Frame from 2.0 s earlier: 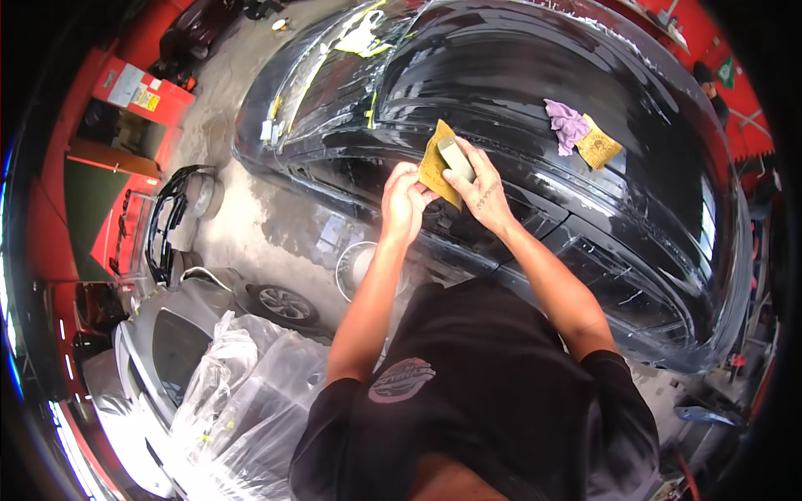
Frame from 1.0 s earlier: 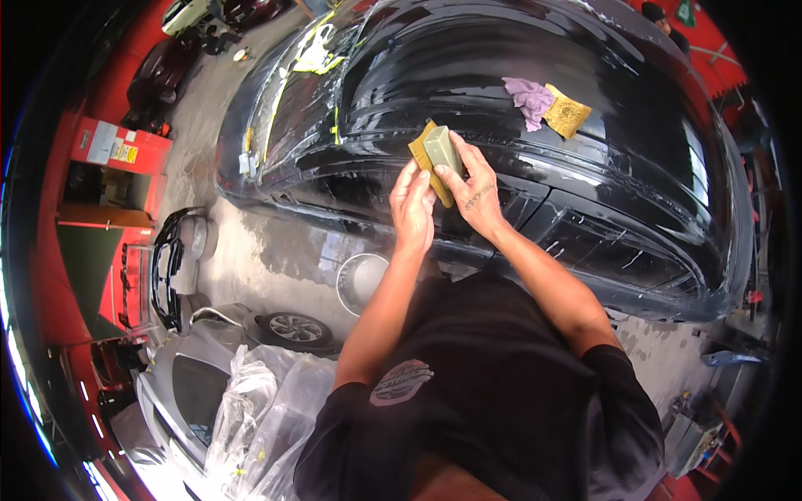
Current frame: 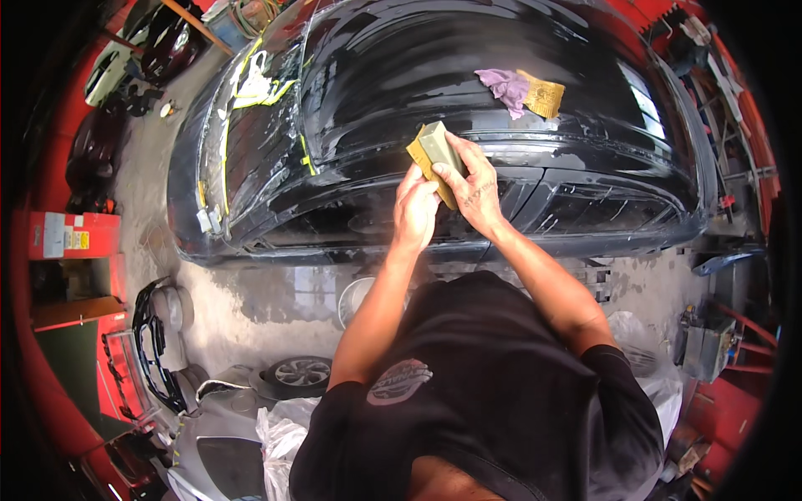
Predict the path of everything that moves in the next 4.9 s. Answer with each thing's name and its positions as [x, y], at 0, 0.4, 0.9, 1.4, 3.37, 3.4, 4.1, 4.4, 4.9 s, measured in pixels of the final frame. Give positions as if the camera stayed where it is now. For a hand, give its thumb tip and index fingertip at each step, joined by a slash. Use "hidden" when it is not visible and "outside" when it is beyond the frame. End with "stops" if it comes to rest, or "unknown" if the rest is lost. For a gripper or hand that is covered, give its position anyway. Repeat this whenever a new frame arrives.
sanding block with yellow-backed sandpaper: [435, 155] [471, 147] [582, 164] [593, 153] [437, 132] [463, 124] [542, 119] [410, 134] [387, 132]
yellow-backed sandpaper sheet: [541, 95] [541, 95] [541, 95] [496, 84] hidden hidden hidden hidden hidden
purple cloth: [505, 89] [505, 89] [505, 89] [505, 89] [359, 145] [354, 149] [332, 152] [326, 156] [314, 162]
left hand: [427, 174]/[435, 149] [477, 168]/[464, 137] [553, 125]/[539, 98] [476, 97]/[473, 95] [357, 147]/[340, 145] [354, 152]/[336, 149] [336, 149]/[325, 149] [329, 153]/[319, 153] [322, 161]/[310, 158]
right hand: [437, 166]/[448, 133] [480, 157]/[474, 140] [583, 157]/[584, 148] [597, 142]/[590, 141] [467, 143]/[440, 129] [484, 139]/[459, 124] [547, 134]/[527, 118] [434, 145]/[401, 137] [412, 136]/[379, 135]

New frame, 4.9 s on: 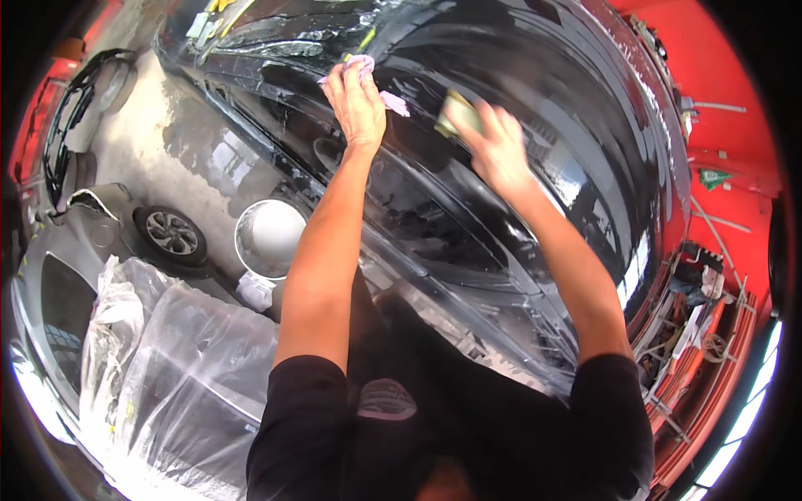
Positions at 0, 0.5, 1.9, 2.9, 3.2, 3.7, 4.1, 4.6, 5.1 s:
sanding block with yellow-backed sandpaper: [460, 119] [447, 103] [447, 104] [390, 49] [408, 63] [390, 36] [380, 54] [424, 97] [517, 129]
purple cloth: [362, 71] [329, 64] [327, 64] [332, 61] [328, 61] [333, 60] [329, 62] [322, 64] [322, 62]
left hand: [368, 75]/[359, 60] [336, 65]/[325, 55] [339, 68]/[325, 59] [346, 64]/[334, 55] [344, 66]/[332, 57] [348, 65]/[337, 57] [344, 67]/[330, 58] [340, 68]/[325, 59] [337, 66]/[323, 56]
right hand: [475, 147]/[451, 115] [464, 128]/[438, 101] [457, 118]/[428, 96] [407, 68]/[378, 47] [427, 84]/[394, 60] [405, 56]/[379, 37] [399, 73]/[370, 54] [445, 119]/[413, 97] [524, 154]/[509, 124]

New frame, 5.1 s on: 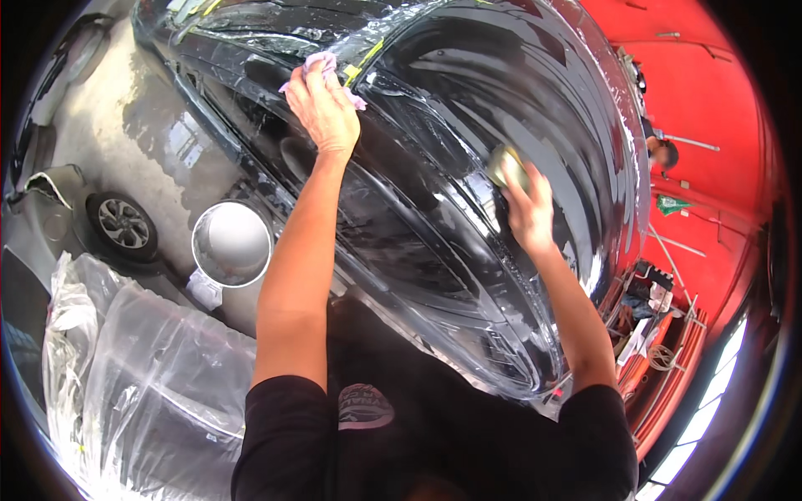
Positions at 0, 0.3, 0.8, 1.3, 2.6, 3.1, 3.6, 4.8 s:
sanding block with yellow-backed sandpaper: [508, 169] [444, 87] [424, 72] [409, 53] [444, 21] [402, 60] [395, 54] [528, 203]
purple cloth: [321, 68] [329, 65] [352, 69] [355, 72] [360, 74] [341, 76] [342, 74] [331, 71]
left hand: [335, 74]/[321, 59] [339, 69]/[329, 52] [366, 83]/[357, 62] [371, 85]/[358, 65] [377, 89]/[366, 67] [359, 88]/[343, 70] [355, 87]/[337, 67] [347, 81]/[334, 62]
right hand: [508, 193]/[502, 165] [454, 112]/[433, 81] [439, 97]/[414, 68] [430, 76]/[400, 46] [449, 33]/[434, 10] [410, 85]/[388, 57] [409, 79]/[379, 50] [526, 220]/[521, 198]

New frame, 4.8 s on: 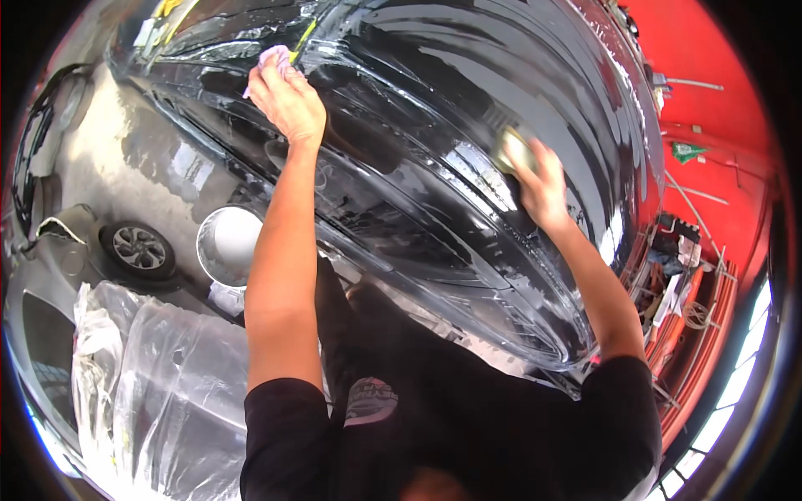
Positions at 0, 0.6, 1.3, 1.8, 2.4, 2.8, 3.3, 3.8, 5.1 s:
sanding block with yellow-backed sandpaper: [515, 153] [553, 202] [492, 130] [533, 176] [493, 123] [556, 250] [537, 238] [533, 241] [594, 280]
purple cloth: [276, 61] [327, 71] [325, 67] [323, 64] [329, 61] [322, 65] [324, 66] [329, 70] [571, 196]
left hand: [293, 67]/[276, 52] [339, 83]/[330, 63] [338, 78]/[328, 59] [335, 78]/[325, 58] [339, 72]/[334, 52] [334, 80]/[331, 60] [337, 78]/[329, 58] [345, 83]/[333, 63] [581, 225]/[598, 205]
right hand: [518, 173]/[504, 148] [554, 220]/[547, 197] [498, 151]/[483, 124] [534, 194]/[523, 168] [503, 145]/[486, 119] [551, 265]/[553, 247] [532, 256]/[531, 234] [509, 221]/[505, 195] [593, 285]/[603, 273]

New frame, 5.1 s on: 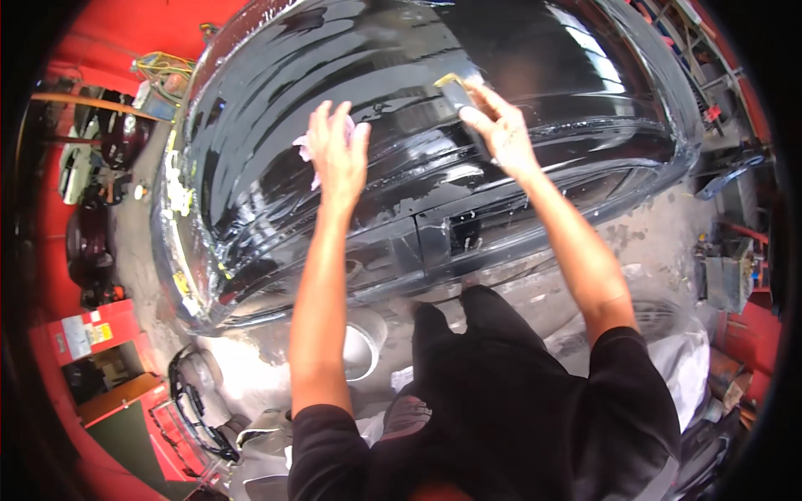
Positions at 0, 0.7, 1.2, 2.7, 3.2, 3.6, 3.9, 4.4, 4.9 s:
sanding block with yellow-backed sandpaper: [462, 105] [264, 200] [373, 130] [408, 119] [378, 130] [510, 81] [439, 103] [416, 116] [347, 142]
purple cloth: [311, 149] [318, 146] [525, 110] [564, 117] [562, 116] [564, 114] [560, 117] [560, 116] [568, 117]
left hand: [362, 127]/[343, 105] [267, 191]/[255, 178] [401, 142]/[399, 122] [398, 132]/[419, 112] [382, 138]/[403, 118] [509, 97]/[532, 86] [435, 114]/[463, 100] [416, 121]/[440, 103] [352, 150]/[370, 130]
right hand: [461, 112]/[467, 86] [319, 152]/[318, 132] [528, 125]/[536, 106] [555, 126]/[569, 108] [559, 127]/[570, 111] [564, 124]/[573, 110] [558, 128]/[569, 112] [554, 122]/[571, 112] [560, 120]/[578, 113]

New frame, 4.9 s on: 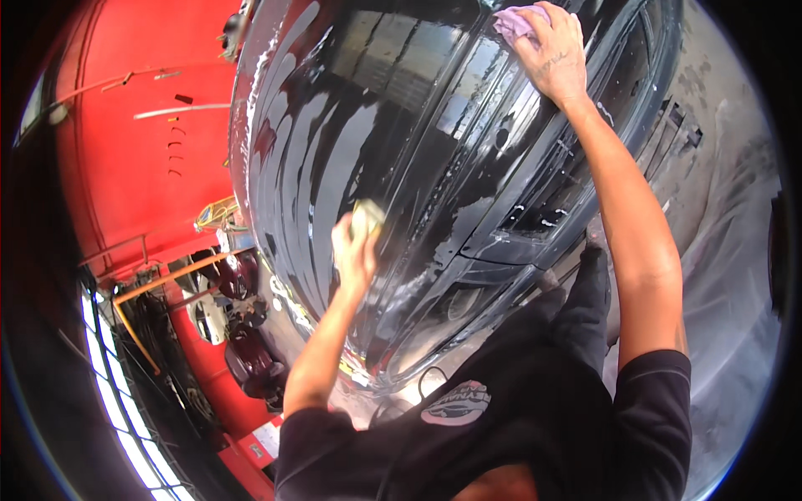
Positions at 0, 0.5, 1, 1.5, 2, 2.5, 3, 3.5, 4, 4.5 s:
sanding block with yellow-backed sandpaper: [365, 222] [375, 214] [406, 177] [441, 125] [453, 105] [471, 51] outside outside outside outside
purple cloth: [518, 24] [520, 22] [524, 22] [525, 23] outside outside [552, 3] [549, 8] [562, 4] [596, 21]
left hand: [377, 223]/[373, 200] [382, 216]/[375, 192] [411, 184]/[419, 154] [446, 139]/[459, 106] [458, 125]/[473, 90] [479, 71]/[489, 38] [505, 5]/outside outside outside [518, 2]/outside
right hand: [515, 36]/[520, 11] [520, 31]/[520, 15] [522, 37]/[520, 10] [520, 35]/[521, 11] [549, 8]/outside [544, 12]/outside [542, 15]/outside [547, 23]/outside [556, 20]/outside [593, 36]/[606, 20]

